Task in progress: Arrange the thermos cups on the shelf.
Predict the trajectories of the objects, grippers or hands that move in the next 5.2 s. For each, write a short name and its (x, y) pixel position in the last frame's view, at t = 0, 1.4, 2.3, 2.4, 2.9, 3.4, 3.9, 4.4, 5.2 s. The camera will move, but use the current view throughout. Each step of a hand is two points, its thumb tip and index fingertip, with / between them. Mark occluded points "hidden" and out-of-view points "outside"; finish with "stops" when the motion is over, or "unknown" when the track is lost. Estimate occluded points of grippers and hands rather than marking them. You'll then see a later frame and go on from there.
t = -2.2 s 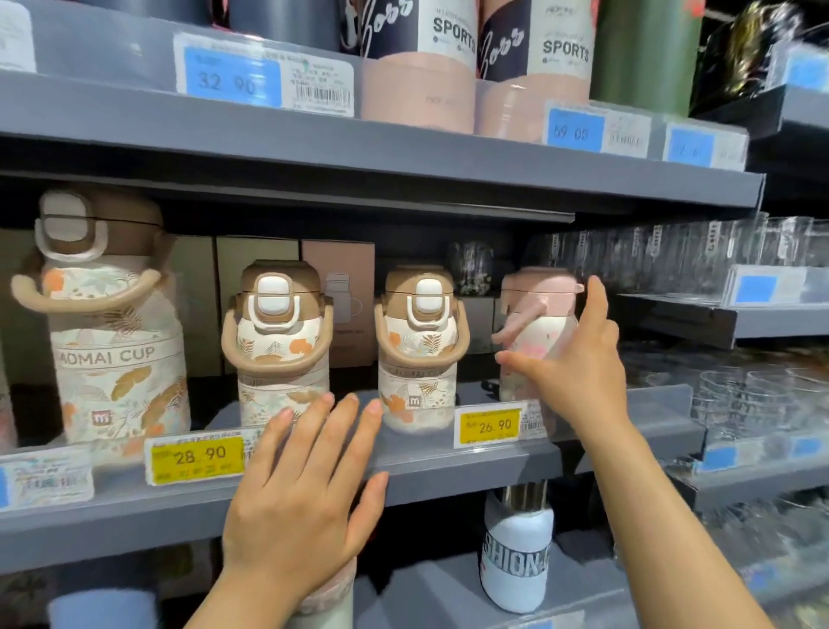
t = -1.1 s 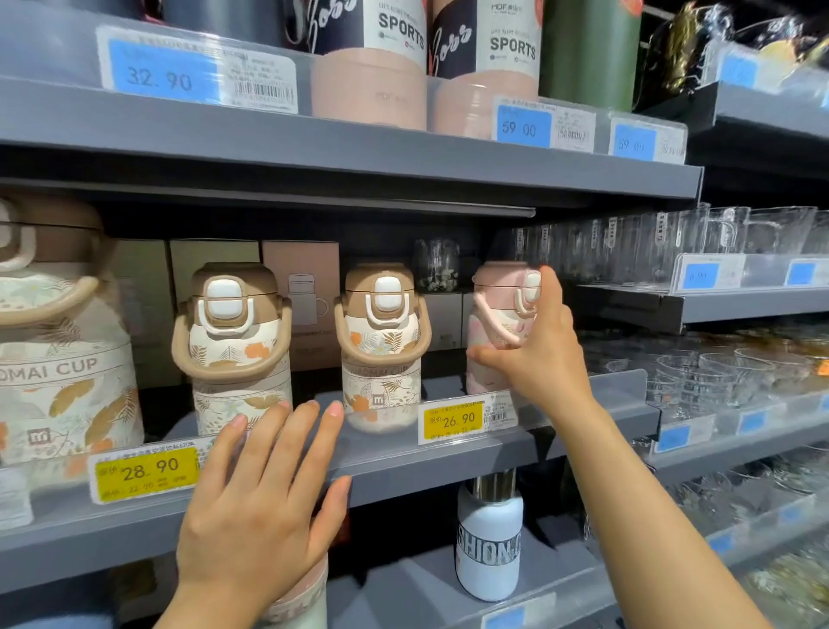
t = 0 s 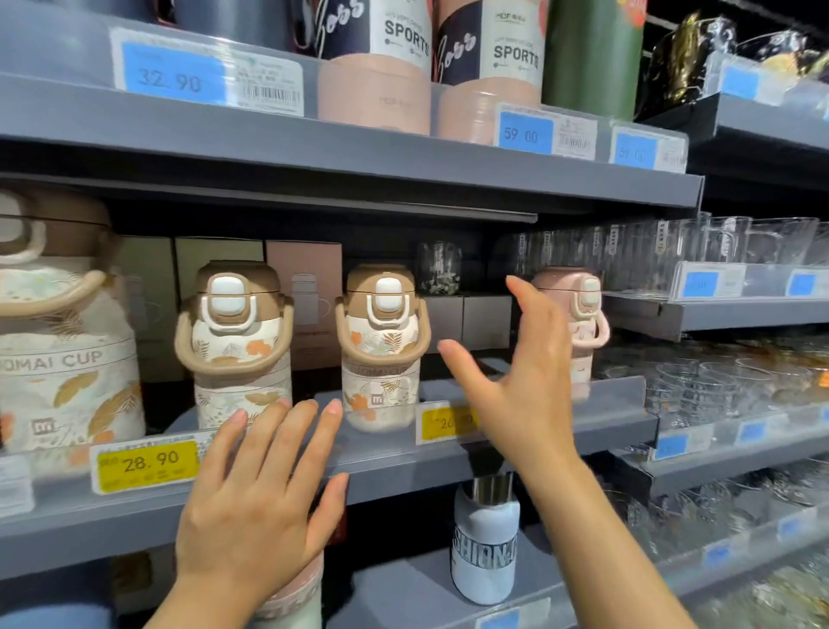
short leaf-print thermos with brown lid: (381, 348) (452, 339) stops
short leaf-print thermos with brown lid: (238, 350) (238, 350) (230, 346) (260, 348) (351, 346) (367, 348) stops
tall leaf-print Xiaomai thermos: (62, 337) (62, 337) (62, 337) (62, 337) (62, 337) (41, 324) (220, 325) (156, 326) (96, 323)
left hand: (329, 460)/(315, 394) (329, 467)/(319, 401) outside outside outside outside outside outside outside
right hand: (447, 340)/(516, 275) (426, 350)/(477, 261) (190, 364)/(252, 260) (221, 363)/(276, 267) (307, 361)/(363, 268) outside/(12, 205) (152, 341)/(237, 231) (106, 342)/(167, 238) outside/(43, 237)

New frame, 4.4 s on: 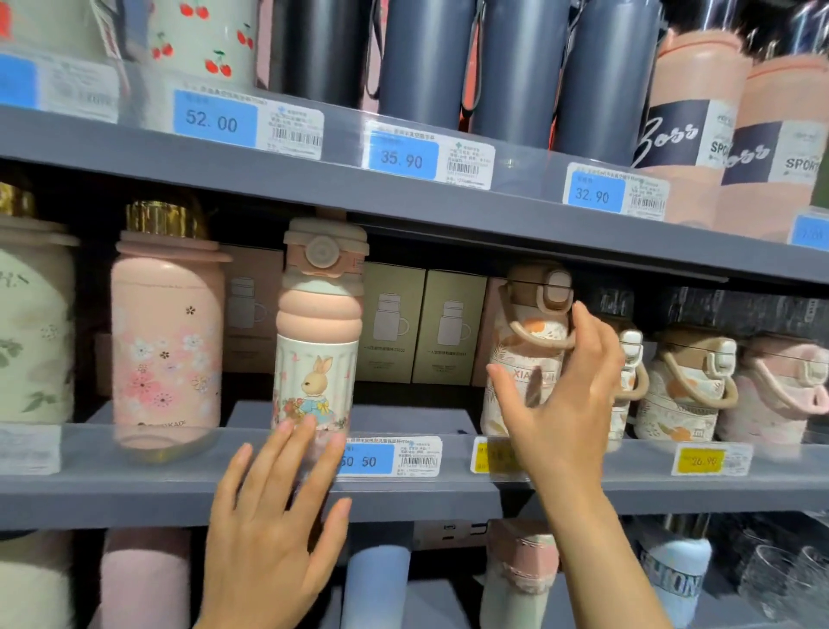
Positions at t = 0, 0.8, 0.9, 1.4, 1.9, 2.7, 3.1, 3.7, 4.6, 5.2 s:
tall leaf-print Xiaomai thermos: (528, 357) (508, 352) (508, 352) (508, 352) (508, 352) hidden hidden hidden hidden hidden
ribbed pink rabbit thermos: (317, 335) (393, 335) (405, 337) (393, 339) (387, 329) hidden hidden hidden hidden hidden
left hand: (337, 490)/(332, 425) (213, 477)/(209, 414) (215, 477)/(211, 414) (216, 475)/(212, 412) (220, 482)/(209, 415) outside outside outside outside outside
right hand: (494, 364)/(575, 302) (359, 354)/(439, 281) (371, 355)/(453, 286) (367, 361)/(446, 279) (300, 448)/(355, 380) outside outside outside outside outside

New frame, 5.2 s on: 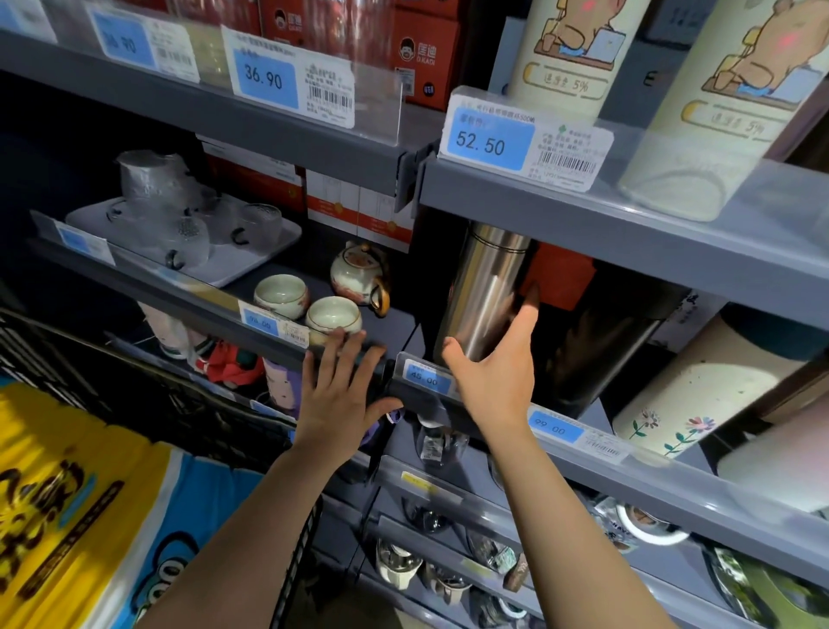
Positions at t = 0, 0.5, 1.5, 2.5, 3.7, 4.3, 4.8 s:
left hand: (401, 388)/(377, 351) (398, 387)/(376, 352) (399, 387)/(376, 353) (449, 427)/(445, 375) (453, 434)/(443, 375) stops
right hand: (445, 336)/(504, 312) (449, 336)/(509, 302) (437, 339)/(496, 312) (559, 359)/(656, 333) (551, 375)/(648, 342) (548, 372)/(648, 345) (555, 383)/(623, 353)

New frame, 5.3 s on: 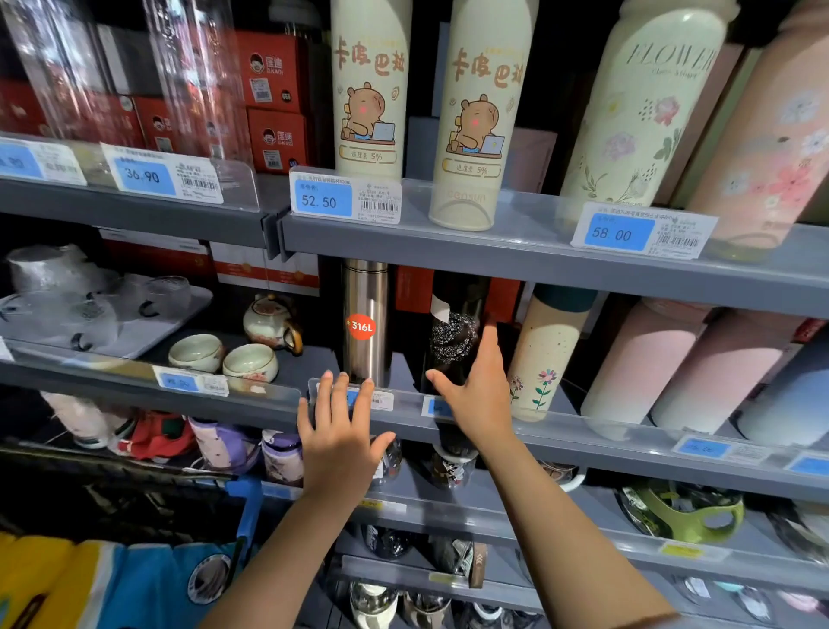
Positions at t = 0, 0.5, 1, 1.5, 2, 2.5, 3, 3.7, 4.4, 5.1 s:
left hand: (381, 444)/(356, 390) (374, 441)/(355, 386) (363, 454)/(358, 387) (364, 452)/(360, 385) (363, 447)/(360, 384) (360, 448)/(358, 385) (361, 448)/(360, 386) (359, 450)/(359, 386) (369, 445)/(357, 389) (561, 470)/(574, 413)
right hand: (429, 370)/(479, 325) (505, 370)/(580, 343) (519, 366)/(593, 334) (522, 374)/(595, 334) (518, 374)/(598, 336) (515, 373)/(595, 338) (511, 371)/(590, 336) (509, 371)/(581, 337) (507, 376)/(576, 337) (607, 372)/(684, 348)

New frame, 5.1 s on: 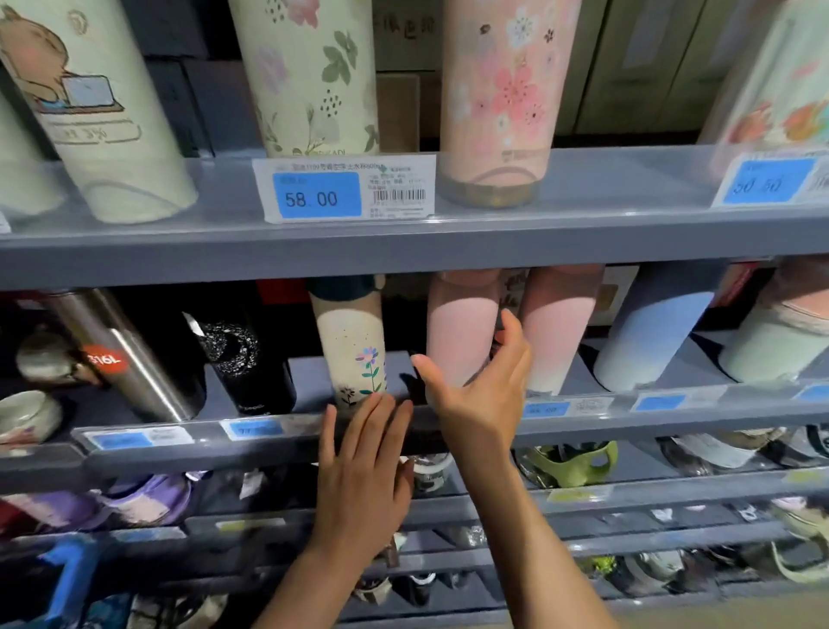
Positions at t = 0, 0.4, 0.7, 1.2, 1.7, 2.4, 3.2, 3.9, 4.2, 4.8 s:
left hand: (402, 464)/(402, 402) (410, 454)/(403, 405) (421, 451)/(405, 405) (412, 462)/(404, 408) (413, 458)/(405, 408) (411, 457)/(406, 409) (406, 466)/(406, 411) stops
right hand: (419, 354)/(502, 309) (430, 366)/(499, 309) (428, 373)/(498, 309) (440, 368)/(505, 309) (439, 364)/(479, 321) (525, 346)/(611, 301) (519, 351)/(595, 297) (531, 354)/(610, 295) (519, 354)/(605, 300) (520, 358)/(587, 299)

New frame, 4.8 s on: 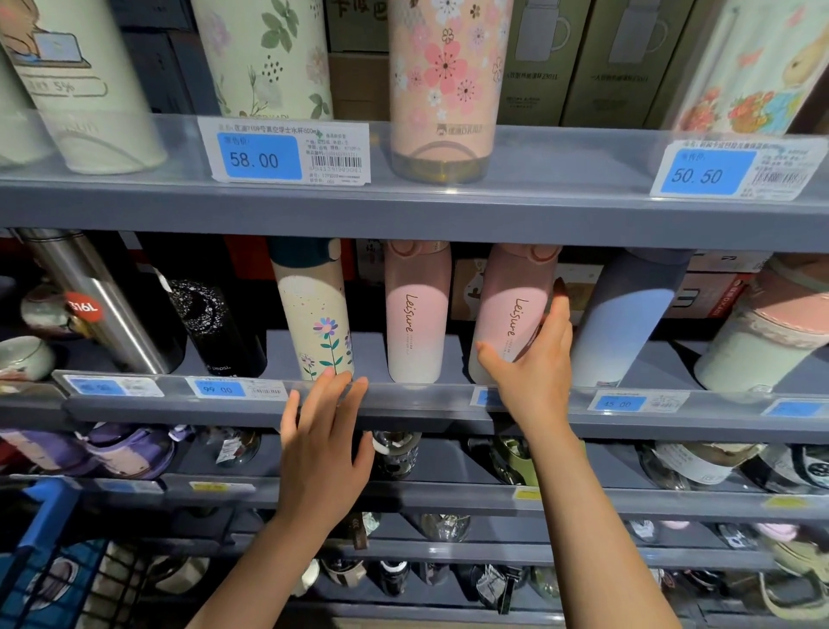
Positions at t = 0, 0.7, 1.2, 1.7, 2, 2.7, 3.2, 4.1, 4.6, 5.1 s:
blue gradient Leisure thermos: (626, 319) (626, 319) (626, 317) (624, 317) (617, 316) (615, 315) (604, 323) stops
left hand: (362, 437)/(360, 385) (492, 444)/(511, 396) (556, 433)/(558, 379) (548, 439)/(553, 385) (550, 442)/(558, 382) (550, 445)/(555, 384) (663, 434)/(664, 385) (670, 433)/(674, 391) (667, 434)/(672, 390) (662, 436)/(671, 392)
right hand: (480, 344)/(553, 292) (586, 339)/(689, 320) (595, 341)/(668, 287) (602, 357)/(642, 321) (584, 356)/(637, 308) (588, 353)/(633, 310) (783, 356)/outside (730, 356)/outside (731, 357)/(813, 319) (727, 363)/(807, 318)

